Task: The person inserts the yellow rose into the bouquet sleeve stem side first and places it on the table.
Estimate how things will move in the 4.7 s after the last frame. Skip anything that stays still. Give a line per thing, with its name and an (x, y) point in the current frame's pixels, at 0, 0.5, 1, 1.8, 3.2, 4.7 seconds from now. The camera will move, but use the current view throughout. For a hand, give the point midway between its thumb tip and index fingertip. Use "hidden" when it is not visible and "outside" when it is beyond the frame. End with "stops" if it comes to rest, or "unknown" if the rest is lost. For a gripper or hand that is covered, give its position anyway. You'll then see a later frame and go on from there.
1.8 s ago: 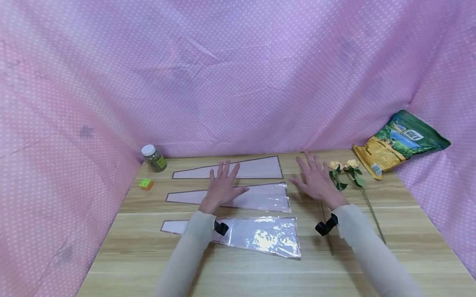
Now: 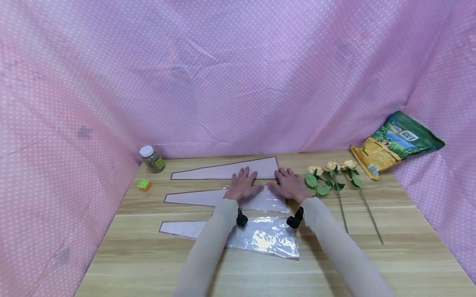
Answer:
right hand: (271, 178) (270, 174) (271, 164) (277, 159) (279, 156) (263, 163)

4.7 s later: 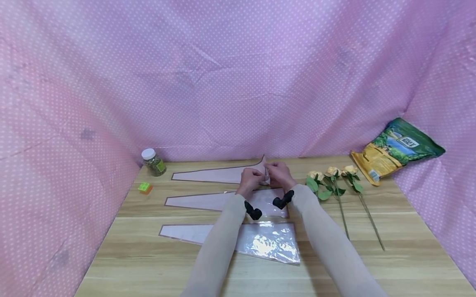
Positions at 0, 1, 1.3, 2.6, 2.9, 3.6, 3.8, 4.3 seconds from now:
right hand: (264, 167) (275, 173) (277, 176) (280, 173) (287, 163) (314, 162) (321, 167) (328, 185)

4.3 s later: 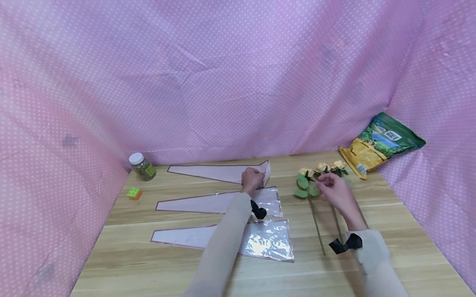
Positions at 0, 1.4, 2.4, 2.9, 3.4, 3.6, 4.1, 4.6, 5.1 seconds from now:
yellow rose with stem: (310, 200) (310, 200) (311, 199) (315, 192) (324, 186) (327, 183) (336, 175) (345, 171) (352, 171)
right hand: (318, 181) (312, 213) (311, 212) (315, 205) (319, 197) (322, 192) (328, 182) (334, 177) (340, 176)

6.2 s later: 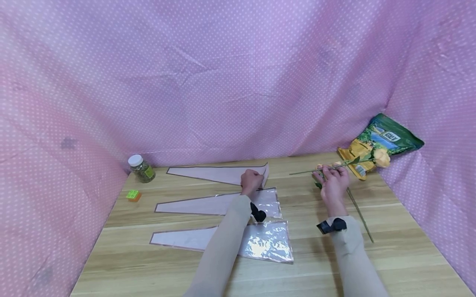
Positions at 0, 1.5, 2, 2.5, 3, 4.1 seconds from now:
yellow rose with stem: (342, 166) (309, 161) (304, 161) (303, 162) (301, 163) (294, 168)
right hand: (329, 166) (298, 163) (293, 164) (292, 165) (290, 166) (289, 168)

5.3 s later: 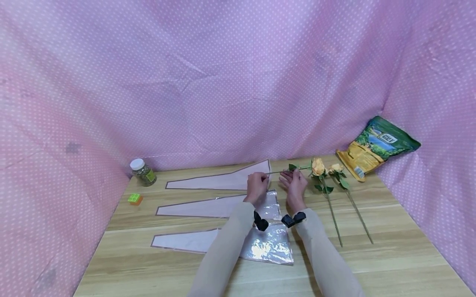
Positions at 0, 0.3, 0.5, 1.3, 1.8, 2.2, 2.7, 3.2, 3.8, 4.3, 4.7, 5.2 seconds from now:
yellow rose with stem: (288, 171) (288, 170) (287, 170) (277, 172) (274, 173) (271, 173) (273, 172) (270, 174) (266, 173) (264, 172) (263, 172) (259, 173)
left hand: (268, 180) (267, 180) (268, 180) (271, 179) (275, 178) (276, 178) (276, 179) (277, 180) (276, 179) (274, 179) stops
right hand: (293, 170) (296, 170) (295, 170) (285, 172) (282, 174) (280, 174) (287, 172) (283, 171) (283, 172) (292, 169) (295, 169) (289, 170)

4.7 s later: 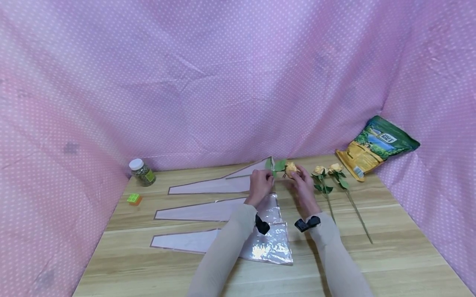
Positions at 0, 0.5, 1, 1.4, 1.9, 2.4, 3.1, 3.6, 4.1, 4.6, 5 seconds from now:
yellow rose with stem: (263, 172) (258, 173) (253, 174) (253, 175) (253, 175) stops
left hand: (272, 179) (272, 177) (274, 178) (275, 178) (269, 172) (258, 171) (258, 178) stops
right hand: (294, 169) (289, 170) stops

